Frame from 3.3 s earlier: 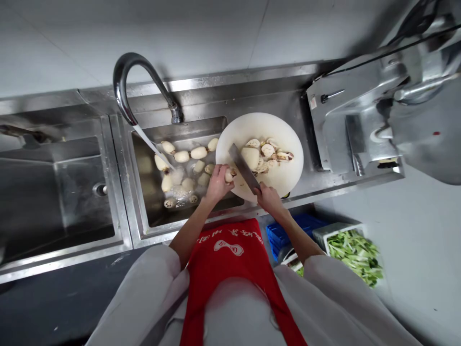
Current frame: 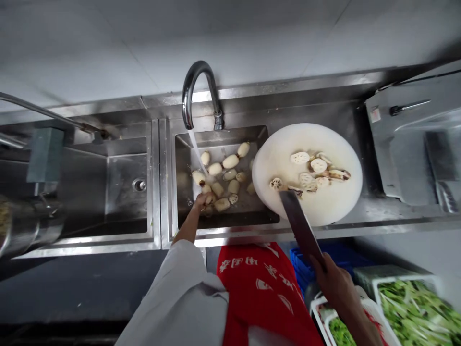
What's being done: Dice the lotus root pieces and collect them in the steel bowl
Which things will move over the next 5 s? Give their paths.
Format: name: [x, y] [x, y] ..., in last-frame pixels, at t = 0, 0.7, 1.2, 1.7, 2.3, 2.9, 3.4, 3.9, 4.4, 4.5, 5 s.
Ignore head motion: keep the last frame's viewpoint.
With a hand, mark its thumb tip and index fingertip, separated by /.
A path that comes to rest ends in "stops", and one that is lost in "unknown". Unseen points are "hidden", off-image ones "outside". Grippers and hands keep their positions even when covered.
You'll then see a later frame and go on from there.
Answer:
steel cleaver: [302, 227] [307, 197] [304, 201] [312, 174] [298, 185] [278, 184] [274, 187] [276, 181] [285, 185] [286, 186] [290, 173]
slender lotus root segment: hidden [240, 212] [247, 208] [259, 200] [266, 194] [263, 196] [263, 198] [262, 196] [267, 191] [267, 192] [262, 169]
plump lotus root segment: hidden [258, 186] [265, 189] [277, 179] [290, 176] [289, 177] [294, 175] stops
right hand: [313, 260]/[316, 265] [319, 225]/[321, 226] [323, 230]/[323, 230] [324, 208]/[324, 206] [315, 208]/[316, 208] [296, 215]/[298, 216] [289, 214]/[291, 216] [291, 203]/[293, 203] [304, 217]/[305, 216] [306, 217]/[307, 217] [302, 202]/[303, 203]

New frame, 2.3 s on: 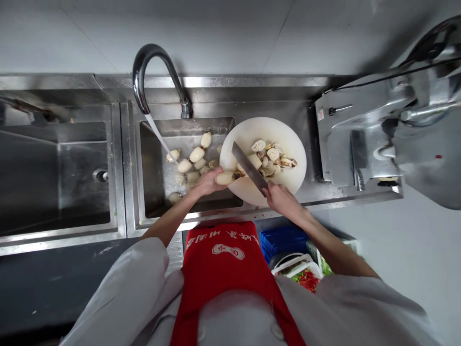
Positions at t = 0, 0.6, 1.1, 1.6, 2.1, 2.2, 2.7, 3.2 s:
steel cleaver: [250, 169] [235, 169] [233, 171] [236, 166] [241, 170] [241, 170] [245, 159] [304, 189]
slender lotus root segment: [225, 178] [222, 180] [223, 181] [221, 179] [226, 175] [226, 176] [221, 156] [255, 141]
left hand: [227, 187]/[224, 175] [226, 186]/[218, 176] [226, 188]/[219, 178] [227, 187]/[221, 173] [228, 185]/[222, 177] [228, 184]/[221, 176] [226, 163]/[217, 156] [265, 167]/[260, 143]
right hand: [261, 187]/[264, 188] [247, 194]/[250, 195] [243, 194]/[245, 195] [247, 185]/[249, 186] [253, 195]/[256, 195] [254, 195]/[257, 196] [253, 183]/[255, 184] [296, 210]/[293, 213]

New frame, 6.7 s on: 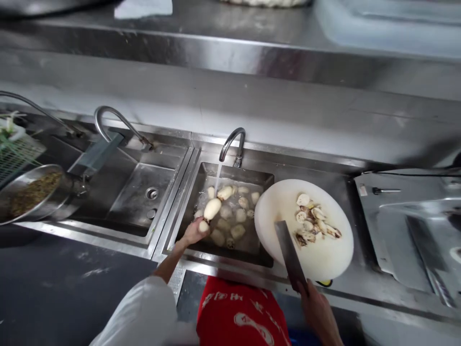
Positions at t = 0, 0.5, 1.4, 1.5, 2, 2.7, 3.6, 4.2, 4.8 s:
steel cleaver: [291, 256] [302, 242] [299, 223] [298, 222] [290, 224] [269, 211] [269, 211] [291, 210] [277, 222]
narrow lotus root segment: [203, 227] [221, 236] [227, 244] [236, 247] [245, 250] [244, 252] [246, 253] [254, 237] [261, 236]
barrel-shaped lotus root segment: [212, 209] [237, 232] [241, 230] [247, 229] [254, 231] [255, 235] [261, 232] [271, 224] [285, 225]
tapered lotus root segment: [225, 193] [277, 231] [279, 223] [282, 221] [292, 221] [286, 208] stops
left hand: [206, 233]/[208, 221] [219, 241]/[230, 232] [229, 250]/[235, 241] [239, 257]/[242, 245] [250, 263]/[253, 247] [247, 264]/[251, 250] [251, 248]/[257, 250] [260, 235]/[254, 229] [266, 234]/[257, 232]
right hand: [298, 284]/[294, 283] [312, 272]/[313, 274] [309, 252]/[310, 254] [312, 256]/[313, 256] [307, 255]/[307, 254] [285, 239]/[285, 240] [283, 238]/[284, 238] [305, 240]/[307, 242] [291, 248]/[292, 247]

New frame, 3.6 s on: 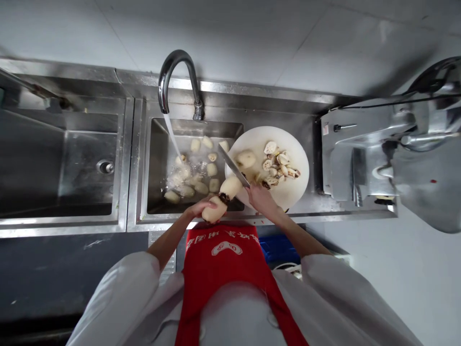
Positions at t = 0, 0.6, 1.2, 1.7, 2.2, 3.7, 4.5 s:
steel cleaver: [234, 167] [254, 162] [241, 176] [231, 167] [238, 177] [236, 171] [249, 176]
narrow lotus root segment: [214, 210] [222, 194] [228, 192] [227, 191] [229, 189] [234, 188] [232, 186]
barrel-shaped lotus root segment: [231, 186] [241, 177] [254, 176] stops
left hand: [217, 206]/[225, 204] [225, 192]/[222, 186] [232, 190]/[225, 188] [226, 189]/[225, 189] [233, 189]/[228, 185] [238, 193]/[230, 181] [235, 190]/[226, 182]
right hand: [247, 190]/[249, 189] [266, 188]/[268, 189] [253, 197]/[255, 196] [244, 193]/[243, 191] [252, 201]/[256, 199] [244, 196]/[243, 192] [257, 197]/[258, 197]

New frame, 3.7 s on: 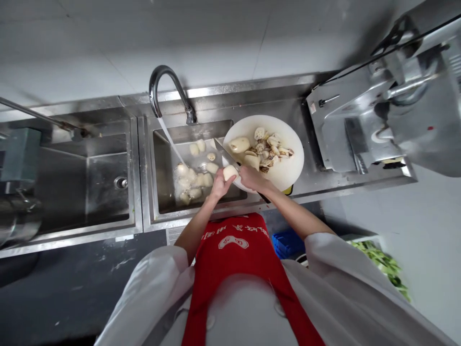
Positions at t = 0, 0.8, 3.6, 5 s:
steel cleaver: [228, 157] [241, 160] [270, 165] [269, 135]
tapered lotus root segment: [239, 145] [239, 145] [226, 147] [208, 151]
left hand: [234, 176]/[226, 169] [230, 174]/[222, 170] [231, 144]/[223, 142] [208, 149]/[202, 147]
right hand: [239, 177]/[239, 176] [252, 177]/[254, 178] [272, 187]/[271, 190] [274, 161]/[275, 159]

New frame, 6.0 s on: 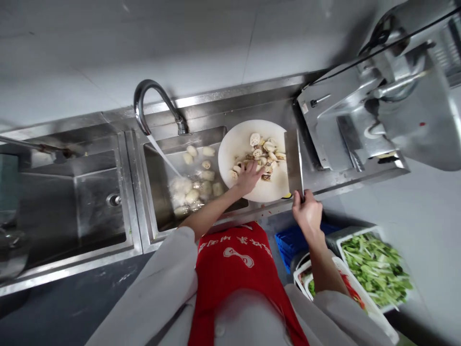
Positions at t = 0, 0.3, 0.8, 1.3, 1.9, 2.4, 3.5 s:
steel cleaver: [294, 165] [308, 172] [287, 175] [262, 191] [254, 175] [256, 172] [245, 161]
barrel-shaped lotus root segment: [249, 173] [230, 193] hidden hidden hidden hidden hidden
oval lotus root piece: hidden hidden hidden [178, 181] [179, 174] [240, 175] [236, 173]
left hand: [260, 184]/[269, 169] [235, 199]/[232, 185] [180, 195]/[175, 190] [182, 179]/[178, 177] [171, 169]/[183, 164] [241, 181]/[237, 170] [239, 178]/[234, 167]
right hand: [298, 194]/[300, 197] [305, 199]/[309, 203] [287, 203]/[294, 208] [265, 217]/[272, 221] [261, 195]/[264, 196] [265, 194]/[268, 195] [256, 178]/[258, 179]

